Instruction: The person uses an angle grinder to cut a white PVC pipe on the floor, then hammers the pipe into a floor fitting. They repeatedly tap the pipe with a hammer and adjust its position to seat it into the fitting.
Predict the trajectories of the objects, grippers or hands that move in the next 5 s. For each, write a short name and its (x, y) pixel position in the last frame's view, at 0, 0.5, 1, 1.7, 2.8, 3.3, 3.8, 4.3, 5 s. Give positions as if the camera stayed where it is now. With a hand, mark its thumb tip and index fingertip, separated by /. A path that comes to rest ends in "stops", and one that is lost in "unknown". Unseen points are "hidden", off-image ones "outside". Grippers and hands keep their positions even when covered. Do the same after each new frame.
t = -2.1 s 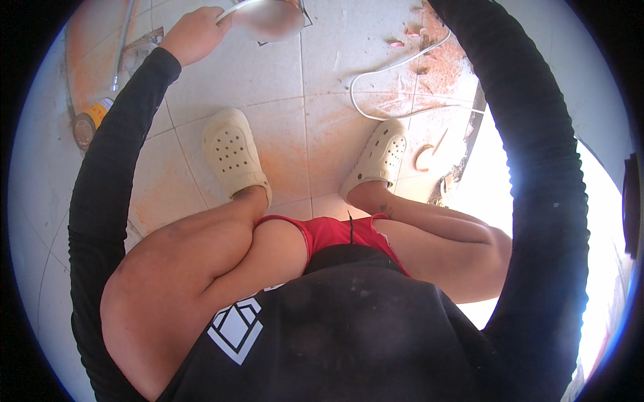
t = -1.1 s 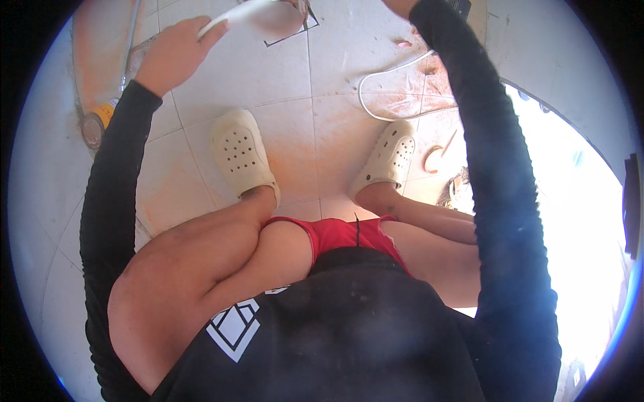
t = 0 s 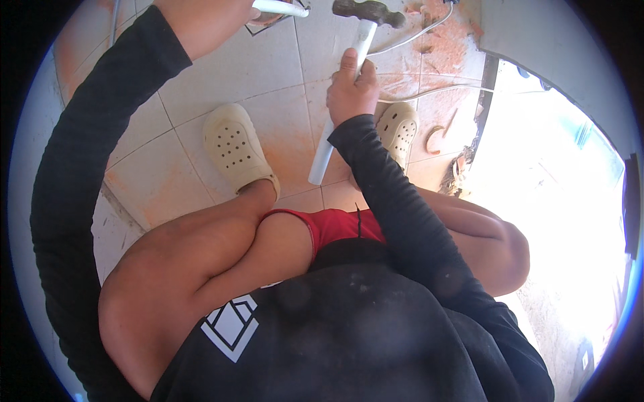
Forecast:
ball-peen hammer with white handle: (355, 68) (332, 75) (358, 79) (307, 131) stops
white PVC pipe with metal spike: (260, 5) (261, 10) (217, 18) (137, 65) (124, 76) (136, 80) stops
left hand: (236, 13)/(215, 15) (238, 12)/(219, 14) (218, 22)/(201, 15) (120, 78)/(111, 97) (120, 84)/(114, 103) (130, 86)/(123, 96) (134, 80)/(127, 88) (133, 82)/(127, 89) (131, 82)/(124, 75)
right hand: (345, 53)/(340, 68) (330, 53)/(328, 70) (346, 74)/(356, 81) (270, 56)/(280, 40) (288, 37)/(295, 30) (437, 41)/(438, 42) (263, 30)/(271, 22) (258, 26)/(266, 23) (270, 14)/(272, 13)

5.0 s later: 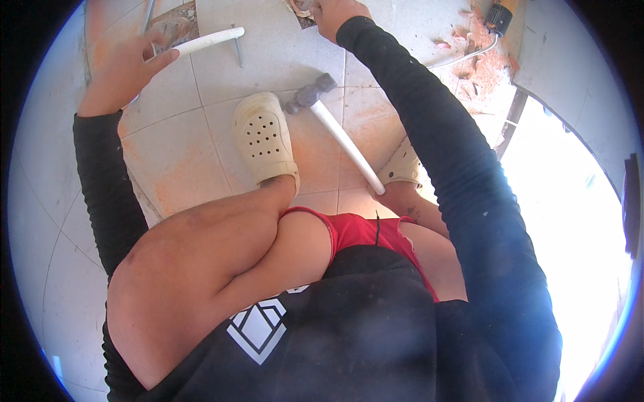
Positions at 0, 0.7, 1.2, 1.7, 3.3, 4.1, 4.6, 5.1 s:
white PVC pipe with metal spike: (181, 50) (220, 36) stops
left hand: (167, 50)/(159, 41) (307, 13)/(301, 6) outside outside (235, 4)/outside (235, 4)/outside (227, 11)/outside (223, 14)/(218, 6)
right hand: (319, 9)/(321, 8) (318, 7)/outside outside (471, 42)/(475, 49) (334, 10)/(342, 10) (387, 15)/(393, 15) (320, 19)/(328, 19) (330, 16)/(327, 11)

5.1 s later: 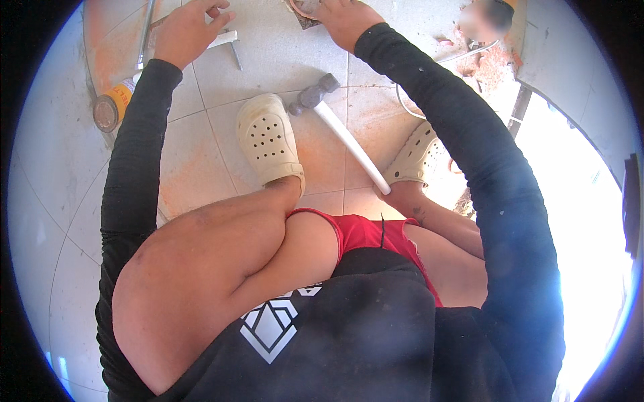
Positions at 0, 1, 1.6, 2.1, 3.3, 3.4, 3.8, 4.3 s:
white PVC pipe with metal spike: (211, 43) (211, 43) (211, 43) (211, 43) (211, 43) (211, 43) (211, 43) (179, 53)
left hand: (223, 17)/(217, 9) (277, 11)/(290, 5) (279, 10)/(285, 5) outside (241, 20)/(234, 10) (229, 28)/(224, 17) (213, 46)/(210, 34) (213, 50)/(211, 38)
right hand: (331, 16)/(328, 11) (414, 31)/(425, 34) (407, 28)/(415, 29) (403, 28)/(410, 30) (422, 13)/(431, 14) (384, 3)/(390, 2) outside outside

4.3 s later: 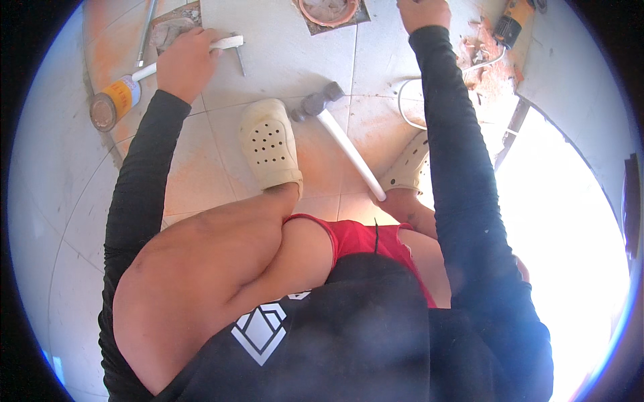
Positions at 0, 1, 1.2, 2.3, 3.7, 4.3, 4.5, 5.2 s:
ball-peen hammer with white handle: (344, 143) (344, 143) (344, 143) (344, 143) (344, 143) (341, 141) (350, 130) (387, 82)
white PVC pipe with metal spike: (187, 58) (189, 59) (188, 59) (188, 60) (225, 69) (264, 44) (267, 33) (279, 34)
left hand: (215, 49)/(215, 37) (220, 45)/(216, 36) (222, 47)/(217, 38) (226, 49)/(221, 39) (246, 48)/(237, 33) (284, 35)/(289, 15) (287, 27)/(293, 7) (296, 30)/(305, 9)
right hand: outside (352, 14)/(358, 3) (359, 7)/(356, 3) (362, 11)/(371, 5) (433, 17)/(439, 22) (316, 131)/(335, 122) (328, 117)/(344, 109) (371, 40)/(377, 57)

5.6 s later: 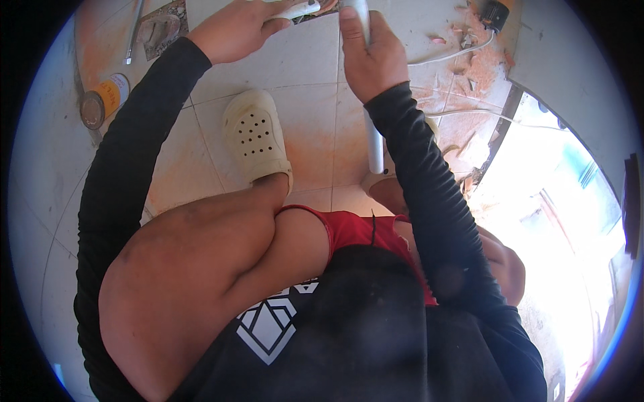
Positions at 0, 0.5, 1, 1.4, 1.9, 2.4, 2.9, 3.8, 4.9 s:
ball-peen hammer with white handle: (366, 58) (374, 61) (370, 63) (363, 48) (350, 42) (383, 57) (412, 81) (411, 74) (405, 68)
white PVC pipe with metal spike: (268, 19) (267, 20) (261, 24) (261, 23) (260, 23) (266, 8) hidden hidden outside
left hand: (278, 22)/(288, 4) (277, 23)/(286, 3) (277, 22)/(283, 4) (274, 26)/(282, 6) (273, 25)/(281, 3) (282, 15)/outside (335, 5)/outside (340, 0)/outside outside
right hand: (339, 15)/(353, 31) (343, 13)/(356, 28) (348, 14)/(356, 31) (332, 10)/(345, 21) (320, 13)/(335, 16) (362, 8)/(368, 25) (410, 31)/(401, 49) (400, 1)/(399, 20) outside/(396, 13)

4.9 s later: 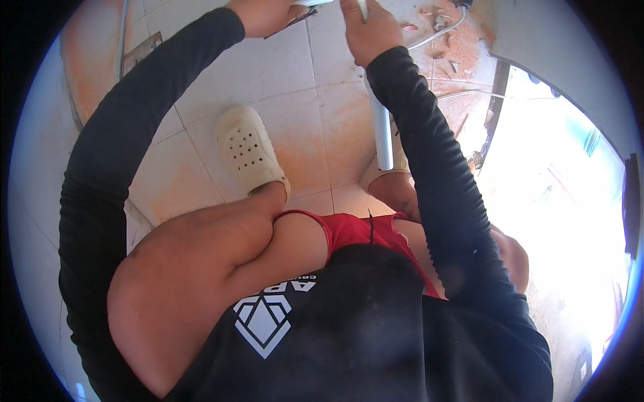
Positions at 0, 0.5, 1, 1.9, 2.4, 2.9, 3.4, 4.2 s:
ball-peen hammer with white handle: (372, 60) (388, 62) (389, 69) (382, 64) (386, 71) (386, 69) (383, 70) (390, 69)
white PVC pipe with metal spike: (305, 3) (299, 1) (285, 5) (284, 2) hidden hidden hidden hidden
right hand: outside/(359, 9) outside/(367, 13) outside/(372, 18) outside outside/(367, 19) outside/(365, 9) outside/(364, 4) outside/(372, 9)

